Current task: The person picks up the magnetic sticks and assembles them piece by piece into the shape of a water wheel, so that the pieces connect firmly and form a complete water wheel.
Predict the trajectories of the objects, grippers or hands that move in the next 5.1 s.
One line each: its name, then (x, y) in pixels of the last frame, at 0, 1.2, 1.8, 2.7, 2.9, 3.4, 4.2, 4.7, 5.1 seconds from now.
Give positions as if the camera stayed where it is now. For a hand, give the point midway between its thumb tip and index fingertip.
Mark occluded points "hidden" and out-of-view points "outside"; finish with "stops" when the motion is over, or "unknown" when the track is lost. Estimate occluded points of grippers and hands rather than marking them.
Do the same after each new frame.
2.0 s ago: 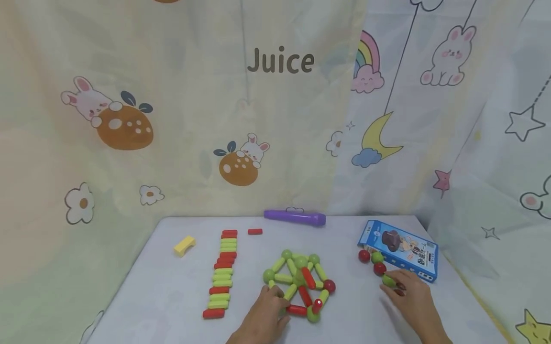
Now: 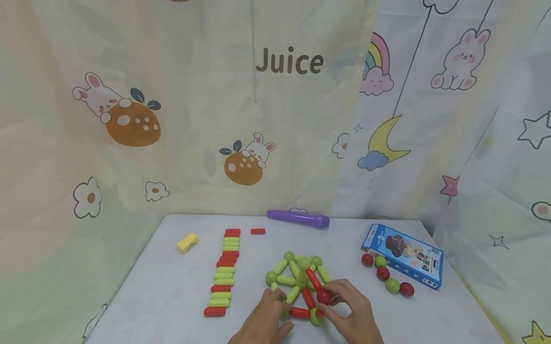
red magnetic stick: (258, 231) (258, 231) (258, 231) (258, 231) (258, 231) (263, 232) (286, 264) (293, 272) (294, 272)
right hand: (321, 298) (318, 302) (320, 302) (316, 315) stops

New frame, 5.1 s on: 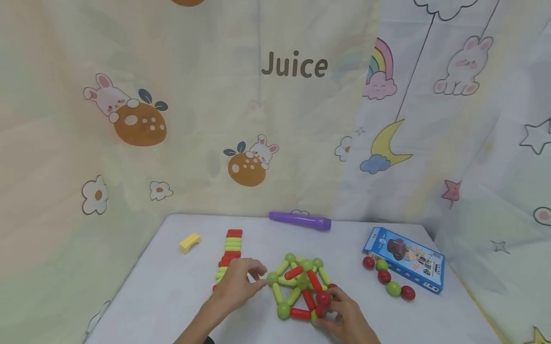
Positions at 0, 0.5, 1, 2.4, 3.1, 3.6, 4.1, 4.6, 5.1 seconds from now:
red magnetic ball: (324, 298) (326, 297) (330, 294) (332, 283) (333, 281) (334, 277) stops
red magnetic stick: (294, 272) (294, 272) (294, 272) (300, 268) (301, 269) (302, 267) (304, 275) stops
red magnetic stick: (219, 311) (220, 311) (221, 311) (296, 297) (296, 298) (299, 297) (306, 306) (306, 307) hidden
red magnetic ball: (408, 292) (408, 292) (408, 292) (408, 292) (408, 292) (408, 293) (408, 293) (392, 282) (308, 293)
left hand: (269, 283) (221, 322) (223, 318) (301, 300) (300, 293) (286, 303) (288, 316) stops
right hand: (315, 318) (319, 317) (324, 314) (327, 305) (328, 303) (381, 282) (405, 301) (390, 286) (307, 294)

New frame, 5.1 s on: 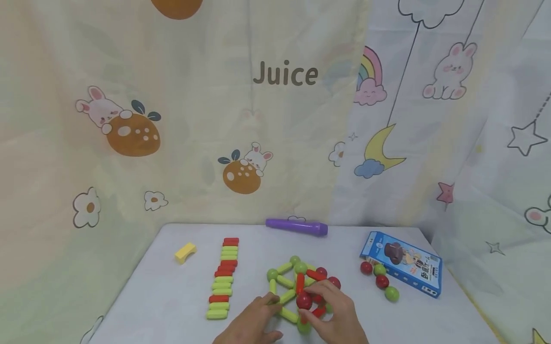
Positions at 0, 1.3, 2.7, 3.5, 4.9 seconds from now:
green magnetic stick: (217, 314) (217, 314) (222, 314) (236, 314) (293, 278)
left hand: (286, 328) (286, 329) (218, 330) (238, 322) (241, 304)
right hand: (304, 302) (305, 306) (304, 323) (303, 328) (310, 328)

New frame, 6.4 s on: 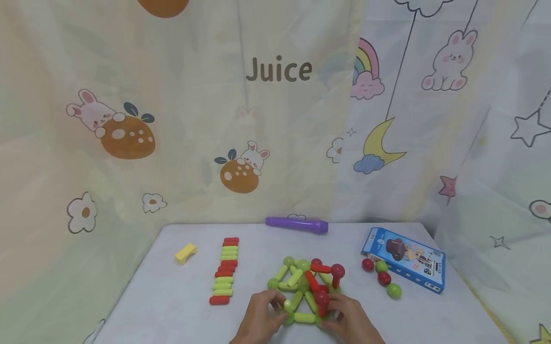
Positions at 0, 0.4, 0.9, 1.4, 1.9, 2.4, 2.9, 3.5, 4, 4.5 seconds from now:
red magnetic ball: (337, 270) (338, 268) (334, 263) (329, 257) stops
green magnetic stick: (288, 306) (291, 307) (293, 309) (297, 312) hidden hidden hidden hidden hidden hidden
green magnetic ball: (394, 290) (394, 290) (393, 290) (377, 279) (295, 301) (296, 299) (293, 297) (298, 298) stops
red magnetic ball: (384, 278) (384, 278) (384, 278) (369, 274) (364, 273) stops
right hand: (319, 322) (332, 316) (395, 291) (375, 283) (294, 307) (293, 304) (289, 301) (293, 304) stops

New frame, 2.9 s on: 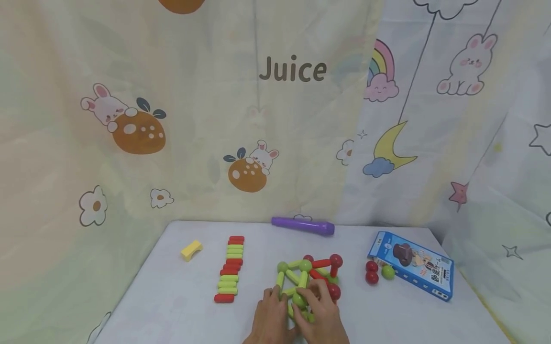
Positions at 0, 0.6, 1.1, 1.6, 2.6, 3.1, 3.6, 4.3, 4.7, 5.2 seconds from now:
green magnetic stick: (303, 280) (303, 280) (303, 280) (303, 280) (303, 280) (309, 290) (309, 290) (310, 290) (310, 289) (314, 288)
green magnetic stick: hidden hidden hidden hidden (304, 315) (313, 322) (313, 322) (312, 322) (312, 322) (320, 319)
green magnetic ball: (300, 299) (305, 300) (304, 301) (304, 301) (305, 302) (315, 310) (315, 310) (314, 310) (314, 309) (322, 306)
red magnetic stick: (224, 298) (224, 298) (224, 298) (224, 298) (224, 298) (224, 298) (226, 299) (290, 288) (294, 283) (296, 282)
left hand: (295, 316) (297, 317) (298, 317) (298, 317) (298, 320) (270, 313) (224, 302) (289, 296) (294, 287) (277, 290)
right hand: (295, 302) (300, 305) (300, 308) (301, 309) (323, 309) (336, 307) (337, 307) (335, 305) (335, 305) (339, 298)

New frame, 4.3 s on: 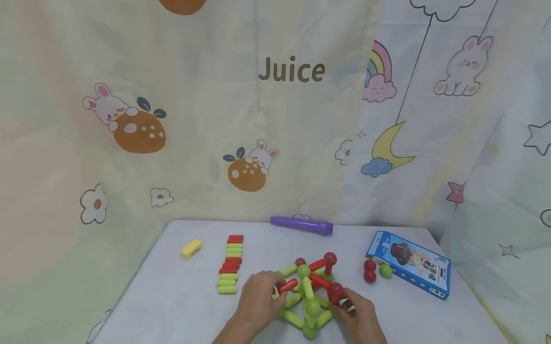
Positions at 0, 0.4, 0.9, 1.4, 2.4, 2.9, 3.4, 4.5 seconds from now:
red magnetic ball: (330, 258) (330, 258) (329, 254) (325, 248) (325, 248) (325, 248) (321, 247) (313, 245)
red magnetic stick: (319, 280) (320, 281) (322, 277) (326, 272) (325, 272) (325, 272) (323, 271) (320, 268)
red magnetic ball: (336, 292) (336, 291) (338, 286) (342, 279) (341, 278) (342, 275) (339, 273) (335, 267)
green magnetic stick: (308, 288) (308, 287) (312, 286) (318, 284) stops
green magnetic stick: (311, 320) (311, 320) (318, 317) (328, 312) (328, 311) (328, 311) (329, 311) hidden
green magnetic ball: (313, 308) (312, 307) (320, 304) (330, 301) (331, 300) (330, 300) (330, 299) (333, 291)
red magnetic stick: (288, 286) (292, 280) (295, 280) (301, 282) stops
green magnetic stick: (227, 290) (227, 290) (227, 290) (229, 292) (294, 307) (295, 307) (296, 308) hidden
green magnetic ball: (386, 270) (386, 270) (386, 270) (386, 270) (386, 270) (383, 272) (388, 281) (298, 302)
left hand: (287, 294) (292, 285) (276, 288) (227, 296) (298, 313) (296, 305) (294, 308) (294, 311)
right hand: (333, 303) (333, 303) (337, 296) (341, 288) (341, 287) (375, 275) (387, 287) (296, 308)

